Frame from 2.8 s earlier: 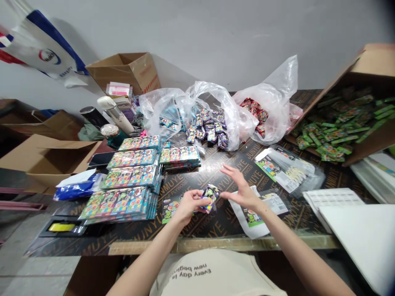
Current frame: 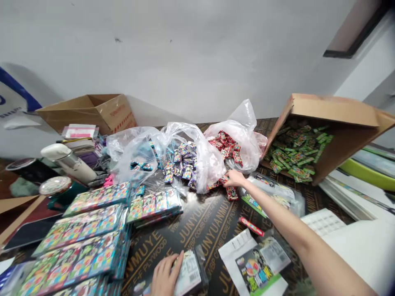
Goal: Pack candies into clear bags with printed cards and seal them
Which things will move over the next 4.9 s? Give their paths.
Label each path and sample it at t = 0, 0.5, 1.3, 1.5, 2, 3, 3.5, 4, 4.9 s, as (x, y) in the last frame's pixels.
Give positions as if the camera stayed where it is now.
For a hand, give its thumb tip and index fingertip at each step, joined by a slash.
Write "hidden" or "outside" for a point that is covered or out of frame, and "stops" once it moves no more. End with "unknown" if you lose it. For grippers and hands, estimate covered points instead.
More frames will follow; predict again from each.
clear bag with printed card: (176, 278) (176, 278) (176, 278) (176, 278) (183, 269) (169, 265) stops
handful of red candy packets: (226, 186) (215, 215) (225, 213) stops
red candy packet: hidden hidden (186, 291) outside (213, 270) hidden hidden hidden hidden
handful of green candy packets: hidden hidden hidden hidden hidden hidden (301, 167) (290, 178) (249, 217)
left hand: (184, 295)/(183, 255) outside/(188, 256) (183, 292)/(184, 285) outside outside/(181, 262) (220, 272)/(220, 254) (242, 258)/(248, 247) (246, 258)/(252, 245) (208, 251)/(204, 241)
right hand: (224, 186)/(227, 181) (220, 213)/(217, 211) outside/(198, 273) outside/(196, 283) (219, 287)/(211, 258) (281, 185)/(285, 179) (288, 170)/(301, 163) unknown

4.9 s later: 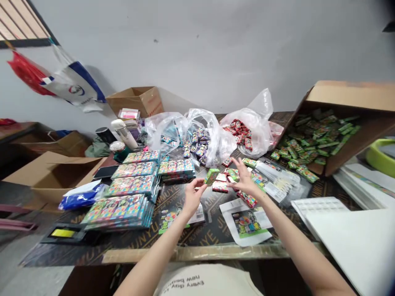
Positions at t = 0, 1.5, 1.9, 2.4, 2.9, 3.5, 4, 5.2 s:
clear bag with printed card: (180, 216) (196, 201) (208, 218) (208, 219) stops
green candy packet: (212, 176) (198, 188) hidden hidden hidden hidden hidden hidden
left hand: (209, 186)/(208, 182) (193, 213)/(182, 190) (184, 200)/(193, 201) (193, 199)/(194, 196) (196, 196)/(195, 195) (194, 200)/(199, 199) (194, 200)/(201, 199) (194, 203)/(195, 204)
right hand: (228, 184)/(230, 163) (203, 199)/(211, 182) (202, 191)/(206, 185) (208, 195)/(205, 193) (204, 195)/(203, 194) (229, 193)/(226, 189) (236, 201)/(235, 200) (195, 199)/(201, 198)

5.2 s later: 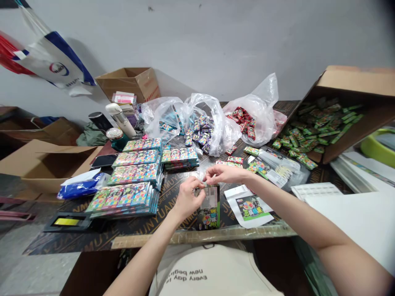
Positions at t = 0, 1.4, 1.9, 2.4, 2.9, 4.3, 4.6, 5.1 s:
clear bag with printed card: (209, 207) (185, 200) (211, 203) (205, 207) (205, 207) (180, 151) stops
left hand: (204, 189)/(206, 191) (204, 215)/(206, 202) (203, 188)/(205, 183) (204, 191)/(206, 191) (200, 192)/(200, 195) (194, 159)/(194, 149) (202, 188)/(203, 179) (199, 202)/(201, 193)
right hand: (207, 185)/(212, 184) (237, 188)/(236, 189) (218, 181)/(218, 169) (217, 188)/(215, 178) (204, 185)/(208, 185) (264, 175)/(268, 164) (267, 178)/(265, 166) (270, 178)/(278, 166)

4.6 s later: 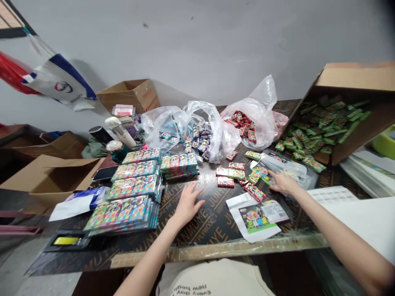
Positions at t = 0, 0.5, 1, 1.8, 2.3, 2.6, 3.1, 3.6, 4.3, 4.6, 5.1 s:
clear bag with printed card: (269, 177) (273, 179) (277, 158) (190, 234) (189, 237) (188, 230) (196, 205) (198, 219) (196, 222) (196, 225) (187, 199)
left hand: (201, 199)/(202, 189) (199, 215)/(200, 204) (195, 207)/(194, 192) (196, 224)/(207, 216) (196, 217)/(201, 214) (190, 212)/(193, 218) (192, 206)/(195, 201) (194, 194)/(200, 193) (195, 200)/(196, 199) (195, 209)/(196, 211) (166, 198)/(165, 196)
right hand: (270, 183)/(267, 170) (273, 184)/(282, 170) (283, 164)/(284, 164) (200, 211)/(208, 199) (199, 214)/(199, 193) (194, 210)/(193, 208) (202, 214)/(201, 210) (214, 189)/(209, 185) (207, 198)/(204, 199) (210, 209)/(205, 205) (209, 207)/(207, 201)

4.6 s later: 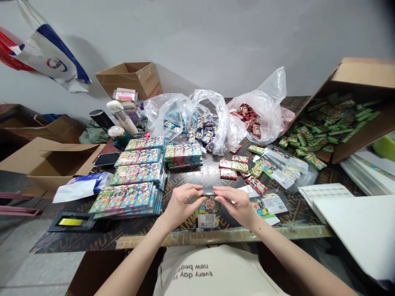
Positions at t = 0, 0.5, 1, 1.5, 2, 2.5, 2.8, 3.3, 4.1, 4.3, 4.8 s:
clear bag with printed card: (208, 211) (196, 188) (199, 201) (190, 207) (190, 207) (190, 207) (190, 207) (202, 204) (203, 201) (204, 200) (195, 195)
purple candy packet: hidden hidden (204, 136) (200, 153) (214, 186) (214, 193) (208, 203) (224, 191) (224, 197) (222, 197) hidden
purple candy packet: hidden hidden hidden hidden hidden hidden (198, 193) hidden hidden hidden (225, 180)
left hand: (204, 197)/(205, 199) (175, 185)/(173, 183) (215, 217)/(208, 188) (199, 174)/(205, 176) (224, 193)/(221, 198) (213, 197)/(213, 202) (207, 196)/(202, 192) (210, 216)/(204, 187) (203, 213)/(199, 183) (204, 213)/(201, 182) (198, 209)/(196, 181)
right hand: (219, 198)/(213, 194) (215, 196)/(213, 191) (205, 142)/(203, 131) (202, 160)/(204, 139) (227, 177)/(222, 183) (219, 211)/(216, 179) (215, 214)/(215, 202) (223, 205)/(221, 182) (227, 211)/(224, 188) (226, 212)/(221, 184) (227, 190)/(228, 170)

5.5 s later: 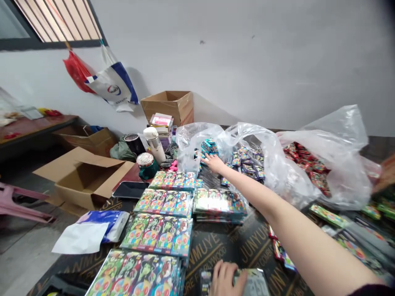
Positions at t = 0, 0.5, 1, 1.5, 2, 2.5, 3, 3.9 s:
clear bag with printed card: (238, 284) (238, 284) (238, 284) (238, 284) (238, 284) (238, 284) (238, 284) outside
blue candy packet: hidden hidden (204, 165) (263, 197) outside outside outside outside
blue candy packet: hidden hidden hidden (258, 206) (270, 230) stops
right hand: (209, 168)/(203, 161) (199, 173)/(195, 163) (202, 179)/(201, 170) (269, 212)/(268, 196) outside outside outside outside

